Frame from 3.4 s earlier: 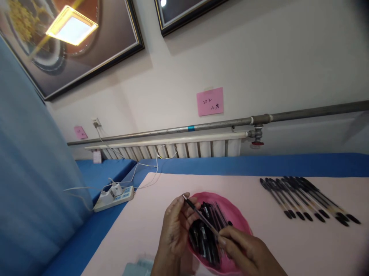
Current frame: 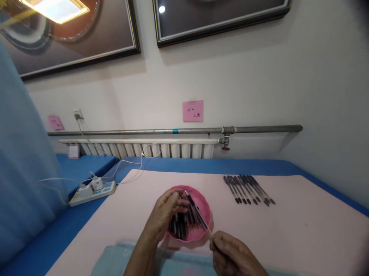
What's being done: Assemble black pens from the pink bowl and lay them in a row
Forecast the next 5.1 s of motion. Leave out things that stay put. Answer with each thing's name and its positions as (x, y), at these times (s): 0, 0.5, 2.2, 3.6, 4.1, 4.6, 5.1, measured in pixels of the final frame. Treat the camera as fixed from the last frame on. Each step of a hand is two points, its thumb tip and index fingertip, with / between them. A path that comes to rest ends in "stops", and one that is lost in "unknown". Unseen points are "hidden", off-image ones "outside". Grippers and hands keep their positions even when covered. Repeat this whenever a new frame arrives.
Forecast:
black pen with clear barrel: (202, 221) (209, 218) (201, 228) (265, 190) stops
black pen cap: hidden (173, 204) (183, 200) (256, 179) stops
left hand: (179, 193)/(183, 195) (178, 212)/(176, 215) (184, 197)/(181, 199) unknown
right hand: (215, 232)/(218, 250) (217, 229)/(220, 246) (210, 241)/(217, 256) (275, 198)/(279, 201) (292, 196)/(285, 196) (219, 226)/(214, 229) (223, 221)/(218, 226)

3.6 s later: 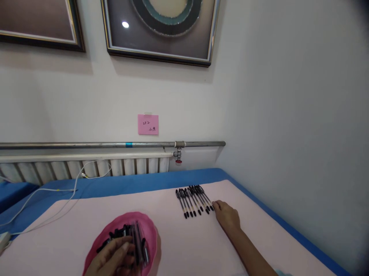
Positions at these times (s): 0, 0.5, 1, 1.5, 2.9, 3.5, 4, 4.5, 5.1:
clear pen barrel: hidden hidden hidden hidden hidden (109, 247) (104, 238) (103, 246) (104, 249)
right hand: (212, 203)/(214, 205) (221, 200)/(217, 200) (163, 254)/(159, 261) (169, 246)/(164, 253) (137, 235)/(132, 240) (138, 233)/(134, 238) (125, 233)/(121, 240) (128, 244)/(120, 244) (124, 246)/(124, 241)

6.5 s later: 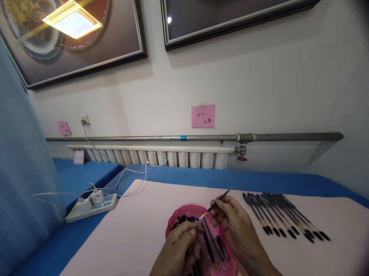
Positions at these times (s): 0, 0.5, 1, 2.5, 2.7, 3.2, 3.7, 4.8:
clear pen barrel: (193, 229) (193, 233) (191, 226) (177, 220) (169, 215) (161, 212) stops
black ink refill: (216, 203) (214, 204) (193, 216) (169, 210) (161, 207) (154, 204) stops
left hand: (195, 226)/(201, 229) (196, 230)/(203, 236) (191, 220)/(197, 225) (172, 210)/(175, 212) (166, 208)/(168, 207) (158, 207)/(159, 204) (157, 207)/(158, 202) (161, 209)/(162, 205)
right hand: (214, 199)/(216, 203) (211, 202)/(212, 207) (204, 209)/(202, 210) (191, 233)/(190, 237) (203, 216)/(204, 222) (218, 208)/(217, 213) (222, 216)/(223, 224) (201, 248)/(192, 252)

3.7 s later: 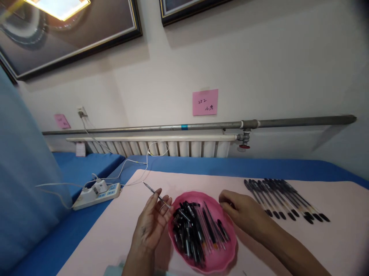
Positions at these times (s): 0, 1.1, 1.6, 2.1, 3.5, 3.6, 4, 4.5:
left hand: (158, 195)/(160, 191) (162, 197)/(163, 193) stops
right hand: (223, 202)/(224, 209) (203, 231)/(194, 235) (213, 207)/(207, 211) (211, 208)/(205, 214) (197, 227)/(192, 232) (193, 236)/(186, 239) (203, 221)/(197, 229) (192, 236)/(188, 239)

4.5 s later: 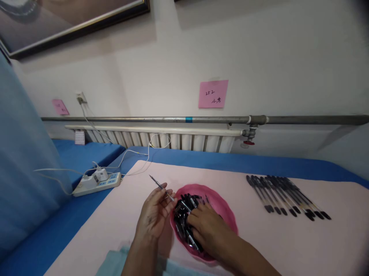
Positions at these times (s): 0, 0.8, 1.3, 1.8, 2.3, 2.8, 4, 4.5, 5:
clear pen barrel: (165, 192) (180, 195) (185, 196) (184, 195) (184, 197) (185, 197) (186, 197) (197, 190) (212, 181)
black ink refill: (158, 184) (172, 187) (176, 189) (175, 189) (174, 191) (175, 190) (176, 189) (190, 178) (209, 168)
left hand: (166, 190)/(165, 185) (180, 194)/(180, 189) (187, 194)/(183, 193) (187, 194)/(183, 194) (192, 194)/(188, 198) (193, 194)/(188, 197) (193, 194)/(189, 197) (181, 191)/(179, 188) (171, 199)/(174, 197)
right hand: (195, 226)/(190, 228) (195, 205)/(197, 207) (197, 206)/(196, 206) (200, 205)/(194, 204) (202, 202)/(197, 209) unknown

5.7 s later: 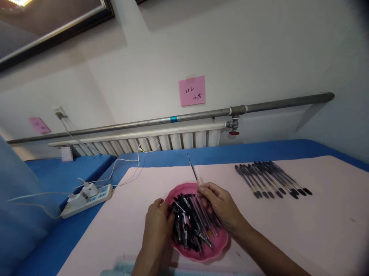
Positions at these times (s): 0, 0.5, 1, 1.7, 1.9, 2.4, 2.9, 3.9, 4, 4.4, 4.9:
clear pen barrel: (198, 180) (196, 180) (197, 182) (196, 180) (197, 180) (196, 180) (177, 202) (172, 203) (172, 203) (175, 203) (157, 208)
black ink refill: (193, 167) (191, 168) (192, 170) (191, 167) (192, 167) (191, 167) (168, 192) (166, 196) (166, 195) (170, 196) (153, 199)
black pen tip with grip: hidden hidden hidden hidden hidden hidden (154, 185) (155, 188) (156, 187) (163, 187) (149, 191)
left hand: (170, 213)/(173, 209) (171, 211)/(176, 211) (170, 208)/(174, 203) (176, 200)/(178, 197) (180, 202)/(185, 197) (186, 206)/(188, 205) (154, 186)/(153, 183) (157, 185)/(155, 184) (158, 185)/(156, 184) (167, 187)/(164, 187) (152, 188)/(152, 188)
right hand: (199, 185)/(201, 195) (198, 187)/(199, 196) (198, 187)/(200, 196) (198, 187)/(200, 195) (198, 187)/(200, 195) (199, 187)/(199, 195) (187, 210)/(191, 218) (186, 216)/(190, 224) (186, 216)/(191, 224) (185, 212)/(190, 222) (190, 197)/(193, 208)

